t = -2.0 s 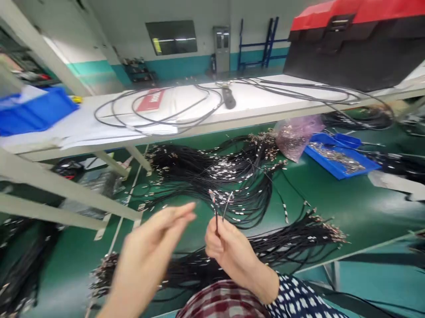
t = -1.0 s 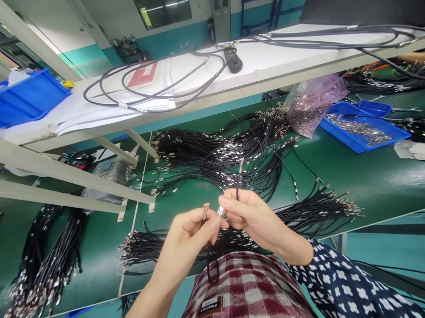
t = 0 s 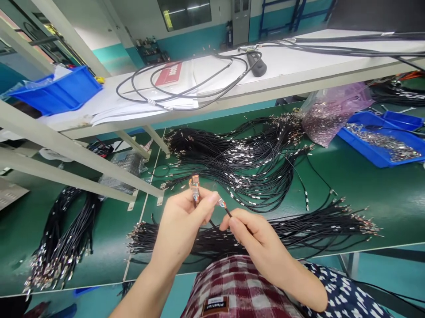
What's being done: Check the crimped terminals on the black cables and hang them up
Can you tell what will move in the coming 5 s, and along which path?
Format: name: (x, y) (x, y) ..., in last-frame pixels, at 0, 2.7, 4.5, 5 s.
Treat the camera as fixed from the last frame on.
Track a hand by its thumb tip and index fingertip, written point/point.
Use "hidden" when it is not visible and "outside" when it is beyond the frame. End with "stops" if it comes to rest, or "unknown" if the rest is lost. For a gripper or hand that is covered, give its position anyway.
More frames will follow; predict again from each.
black cable with crimped terminals: hidden hidden (271, 201) (243, 177)
right hand: (231, 219)/(223, 235) (297, 194)/(298, 197) unknown

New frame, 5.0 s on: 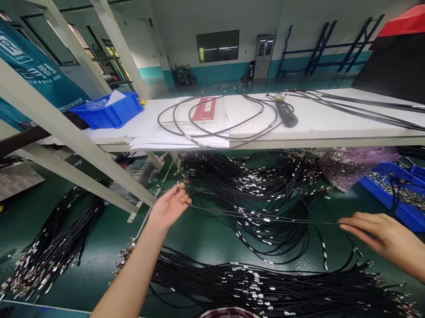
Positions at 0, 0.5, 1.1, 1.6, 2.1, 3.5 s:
black cable with crimped terminals: (259, 217) (242, 260) (232, 274) (263, 274) (261, 270) (244, 283)
left hand: (177, 186)/(181, 186) (254, 271)/(258, 290) (241, 256)/(243, 260) (255, 287)/(258, 287) (247, 276)/(250, 300) (246, 257)/(242, 283)
right hand: (349, 236)/(340, 226) (251, 232)/(240, 227) (250, 260)/(249, 274) (252, 253)/(261, 279) (250, 267)/(258, 289) (234, 288)/(251, 303)

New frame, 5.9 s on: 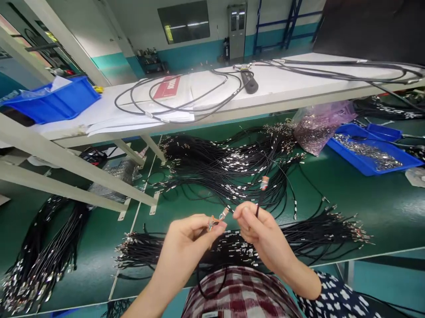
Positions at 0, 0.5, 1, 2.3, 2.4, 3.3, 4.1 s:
black cable with crimped terminals: (214, 287) (240, 271) (241, 270) (224, 233) (221, 241) (212, 248) (223, 230)
left hand: (223, 227)/(225, 233) (228, 235)/(231, 245) (227, 237)/(228, 247) (208, 214)/(213, 208) (210, 209)/(215, 209) (223, 217)/(214, 236) (214, 214)/(210, 209)
right hand: (243, 206)/(235, 219) (228, 212)/(237, 230) (222, 218)/(232, 234) (224, 227)/(229, 257) (222, 235)/(233, 265) (224, 233)/(228, 242) (223, 236)/(228, 239)

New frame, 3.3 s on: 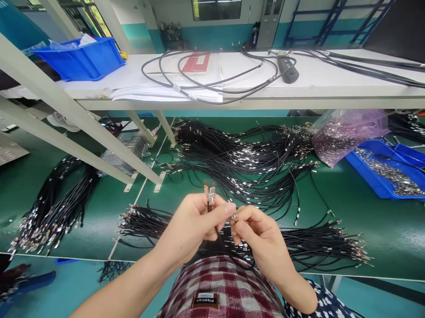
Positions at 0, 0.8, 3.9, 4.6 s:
black cable with crimped terminals: (222, 234) (233, 219) hidden hidden
left hand: (240, 206)/(226, 223) (229, 202)/(224, 197) outside unknown

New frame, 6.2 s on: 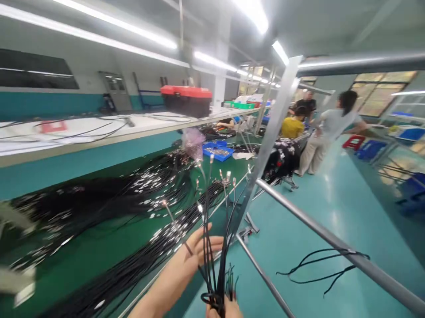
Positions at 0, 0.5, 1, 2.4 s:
bundle of black cables: (215, 278) outside outside outside
left hand: (206, 259)/(217, 236) outside outside outside

